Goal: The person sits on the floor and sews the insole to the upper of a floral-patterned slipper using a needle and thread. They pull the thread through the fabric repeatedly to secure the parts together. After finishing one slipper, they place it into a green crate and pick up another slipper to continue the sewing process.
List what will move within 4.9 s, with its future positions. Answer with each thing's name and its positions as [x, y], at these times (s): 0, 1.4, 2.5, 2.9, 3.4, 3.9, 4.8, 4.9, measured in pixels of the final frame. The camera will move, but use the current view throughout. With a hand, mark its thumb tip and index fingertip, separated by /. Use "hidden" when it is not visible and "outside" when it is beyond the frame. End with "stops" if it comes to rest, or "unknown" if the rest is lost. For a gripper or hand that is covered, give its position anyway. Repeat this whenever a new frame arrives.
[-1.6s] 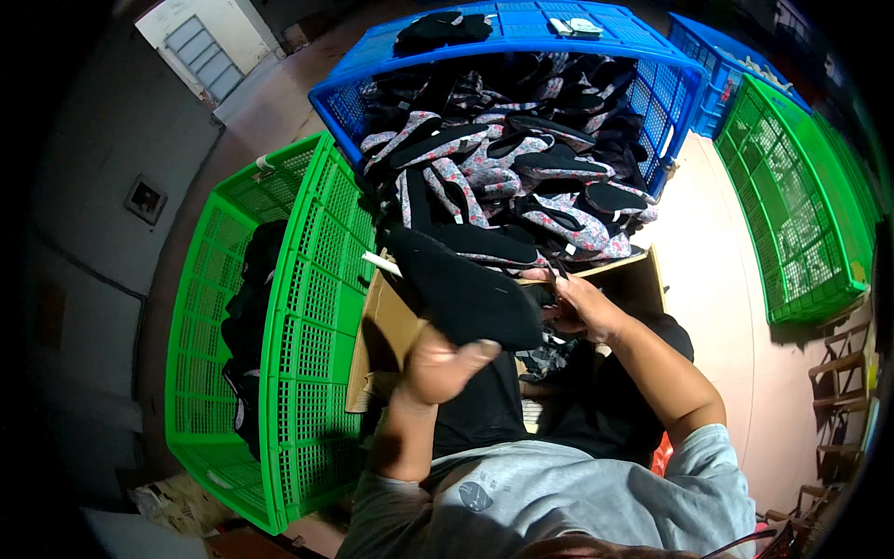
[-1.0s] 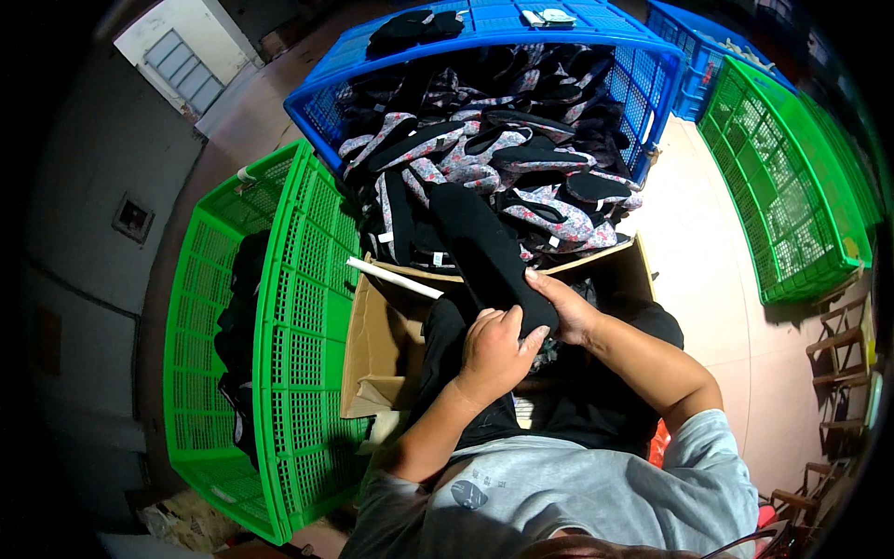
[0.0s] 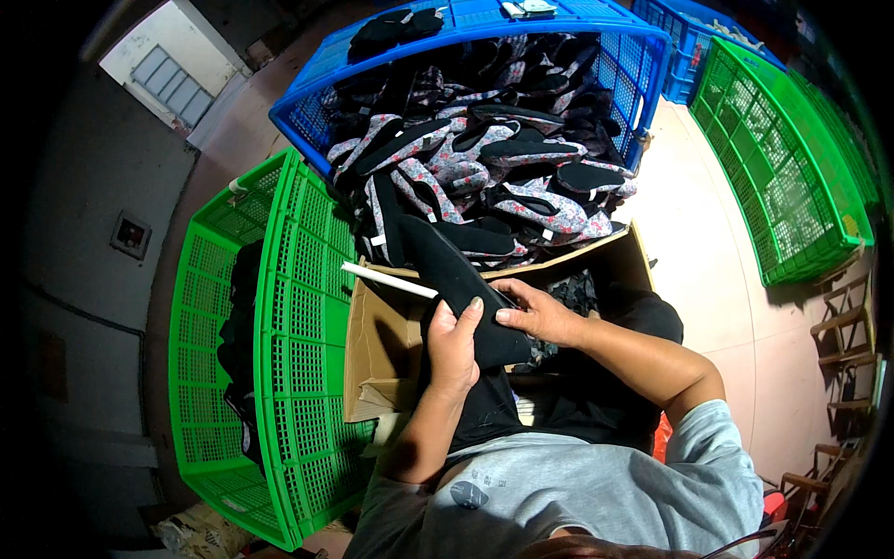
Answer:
black slipper: [464, 286] [428, 275] [539, 285] [545, 334] [538, 332] [520, 313] [475, 280] [483, 287]
small thread snips: [506, 298] [552, 270] [593, 219] [566, 228] [560, 235] [553, 242] [558, 269] [557, 251]
left hand: [478, 301]/[474, 285] [463, 315]/[455, 313] [510, 336]/[511, 319] [517, 328]/[548, 329] [507, 296]/[561, 306] [477, 283]/[523, 279] [464, 274]/[470, 269] [480, 284]/[472, 272]
right hand: [496, 314]/[489, 285] [538, 288]/[545, 281] [569, 216]/[565, 222] [549, 228]/[542, 241] [544, 231]/[532, 248] [538, 243]/[531, 244] [529, 284]/[520, 269] [530, 269]/[526, 251]

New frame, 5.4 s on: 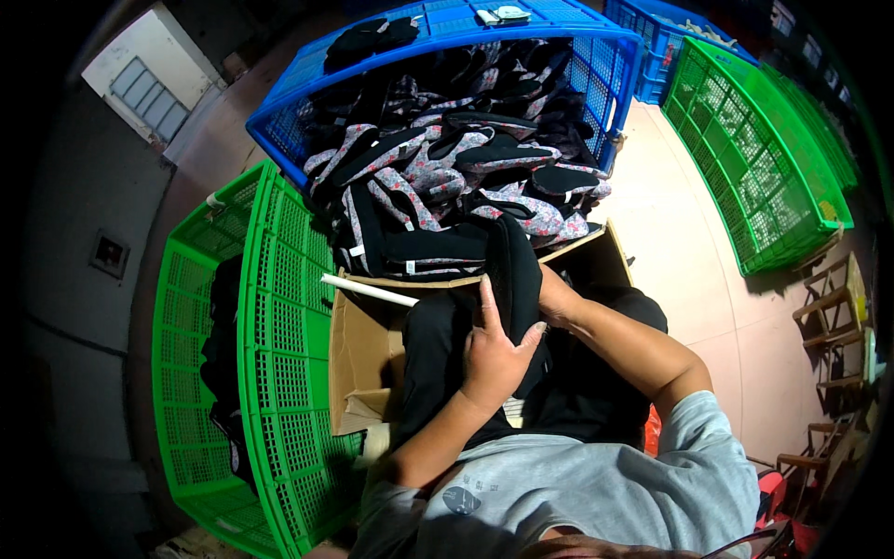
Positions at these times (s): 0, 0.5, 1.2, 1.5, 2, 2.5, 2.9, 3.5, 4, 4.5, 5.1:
black slipper: [513, 277] [541, 262] [199, 290] hidden hidden hidden hidden hidden hidden hidden hidden
floral-lined slipper: [436, 253] [436, 253] [436, 253] [436, 253] [436, 253] [442, 244] [451, 262] [455, 381] [451, 381] [457, 380] [447, 371]
small thread snips: hidden hidden [539, 238] [525, 247] [549, 229] [551, 226] [548, 229] [491, 291] [488, 293] [489, 298] [493, 308]
left hand: [538, 328]/[482, 279] [554, 339]/[518, 307] [219, 323]/[245, 297] [294, 307]/[306, 292] [423, 261]/[426, 270] [425, 250]/[428, 261] [437, 279]/[434, 269] [438, 394]/[449, 393] [450, 332]/[448, 313] [463, 314]/[456, 307] [465, 296]/[465, 304]
right hand: [502, 275]/[492, 269] [533, 235]/[526, 236] [521, 244]/[519, 248] [510, 253]/[508, 255] [530, 240]/[526, 229] [532, 240]/[530, 230] [531, 243]/[526, 237] [480, 312]/[476, 305] [479, 317]/[477, 311] [478, 320]/[475, 313] [499, 304]/[495, 314]

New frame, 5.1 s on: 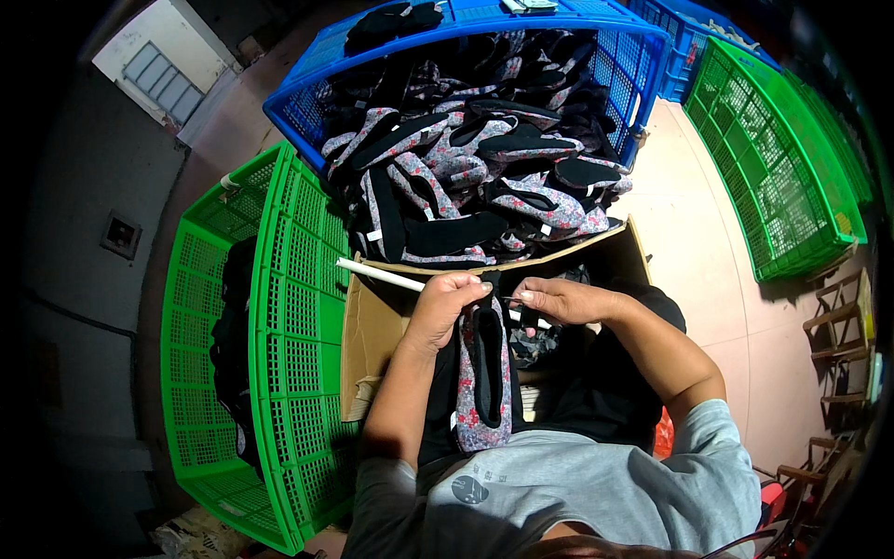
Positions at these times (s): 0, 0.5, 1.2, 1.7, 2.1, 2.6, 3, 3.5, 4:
small thread snips: [514, 299] [506, 303] [502, 301] [502, 301] [502, 301] [516, 281] [509, 291] [498, 321] [493, 321]
left hand: [486, 286]/[486, 293] [491, 284]/[490, 292] [495, 284]/[496, 291] [497, 284]/[497, 293] [496, 283]/[498, 292] [480, 278]/[490, 283] [478, 330]/[482, 306] [475, 325]/[471, 313] [475, 322]/[472, 313]
right hand: [521, 295]/[516, 305] [511, 300]/[514, 310] [508, 301]/[511, 308] [507, 301]/[513, 307] [507, 299]/[515, 306] [526, 282]/[531, 287] [517, 291]/[517, 296] [504, 327]/[506, 315] [498, 330]/[503, 316]

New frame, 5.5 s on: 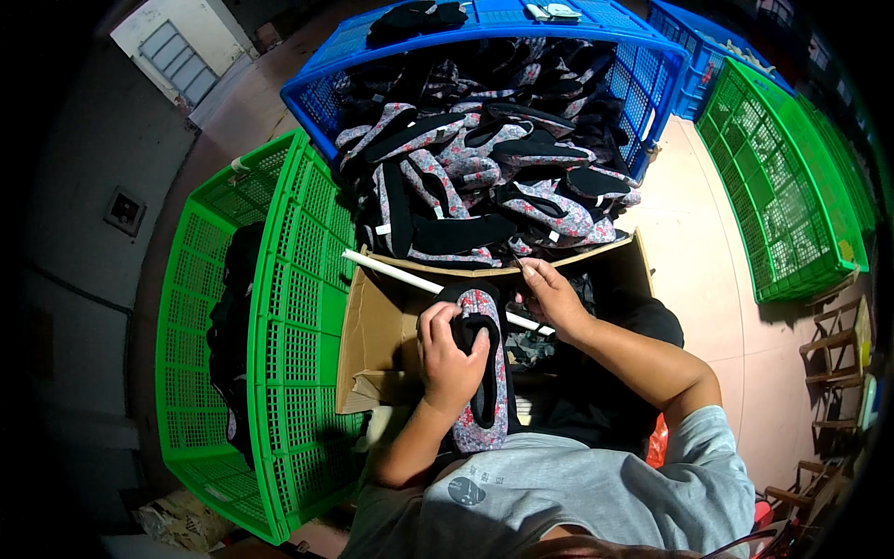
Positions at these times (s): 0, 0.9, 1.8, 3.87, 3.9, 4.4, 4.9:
floral-lined slipper: [481, 369] [435, 351] [434, 351] [534, 357] [532, 356] [553, 359] [561, 353]
small thread snips: [520, 261] [516, 322] [508, 319] hidden hidden hidden hidden
black slipper: hidden hidden hidden hidden hidden [257, 386] [294, 397]
left hand: [478, 330]/[462, 312] [478, 325]/[478, 319] [494, 329]/[490, 320] [253, 377]/[251, 376] [252, 386]/[249, 383] [279, 389]/[279, 383] [295, 403]/[298, 399]
right hand: [525, 270]/[513, 272] [527, 325]/[517, 321] [520, 322]/[522, 317] [547, 291]/[541, 276] [544, 291]/[539, 276] [564, 291]/[560, 281] [574, 274]/[561, 273]

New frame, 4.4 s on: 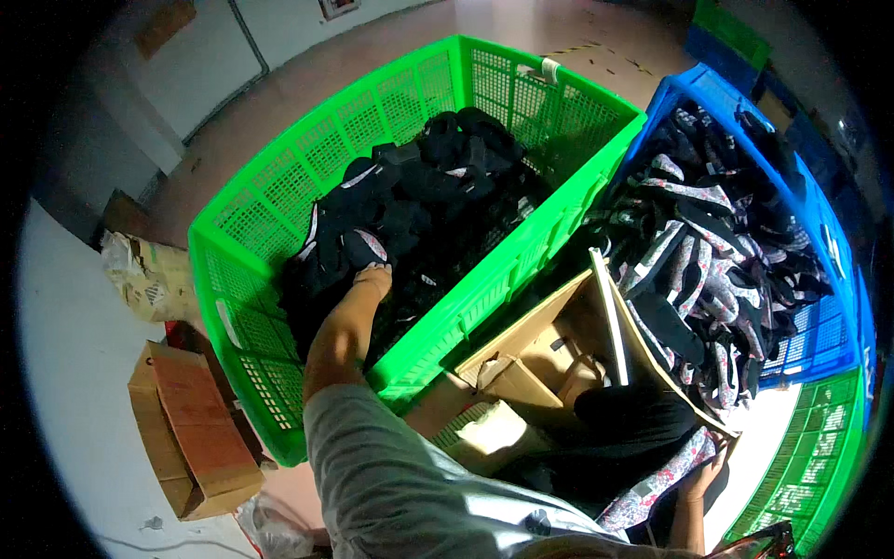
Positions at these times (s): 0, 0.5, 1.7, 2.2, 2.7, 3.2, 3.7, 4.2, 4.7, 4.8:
black slipper: [363, 252] [392, 296] [464, 233] [477, 238] [476, 239] [478, 241] [483, 245] [482, 247] [465, 216] [465, 203]
left hand: [385, 276]/[387, 269] [390, 304]/[392, 301] [479, 219]/[483, 201] [514, 244]/[499, 232] [516, 249]/[493, 241] [519, 267]/[503, 261] [519, 265]/[508, 268] [506, 262]/[508, 258] [471, 232]/[462, 187] [456, 220]/[434, 170]

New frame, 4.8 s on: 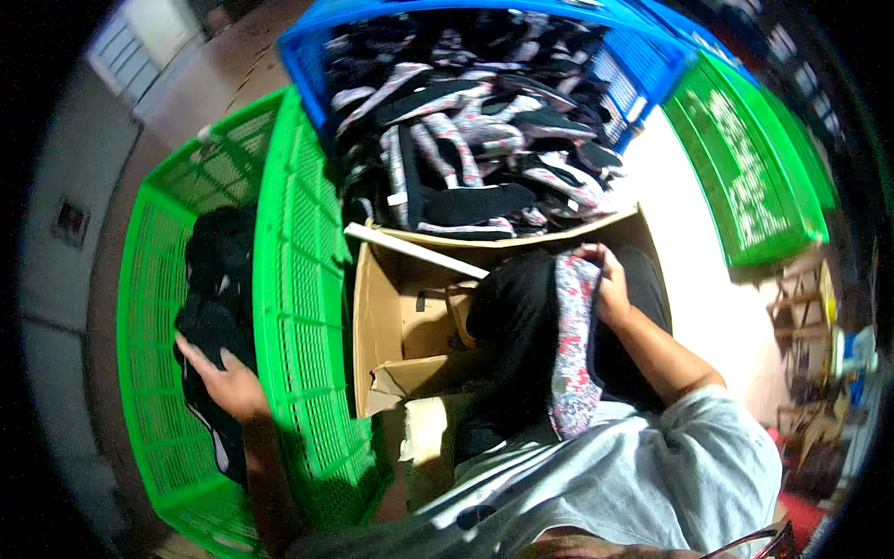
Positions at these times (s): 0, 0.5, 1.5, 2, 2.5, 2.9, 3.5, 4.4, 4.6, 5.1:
floral-lined slipper: [576, 344] [566, 345] [557, 347] [571, 375] [562, 380] [560, 363] [538, 309] [580, 315] [581, 318] [585, 324]
small thread snips: hidden hidden hidden [578, 315] [581, 319] [580, 317] [586, 318] [616, 311] stops
left hand: [220, 349]/[177, 339] [462, 335]/[437, 281] [539, 291]/[539, 257] [544, 335]/[561, 312] [546, 329]/[565, 332] [545, 340]/[560, 313] [536, 336]/[517, 266] [562, 312]/[565, 295] [593, 310]/[593, 285] [598, 299]/[595, 294]
right hand: [582, 269]/[578, 255] [573, 286]/[568, 251] [567, 292]/[565, 258] [584, 333]/[576, 315] [570, 345]/[557, 328] [563, 331]/[548, 312] [586, 325]/[558, 332] [593, 332]/[592, 306] [595, 333]/[596, 306] [594, 336]/[593, 298]

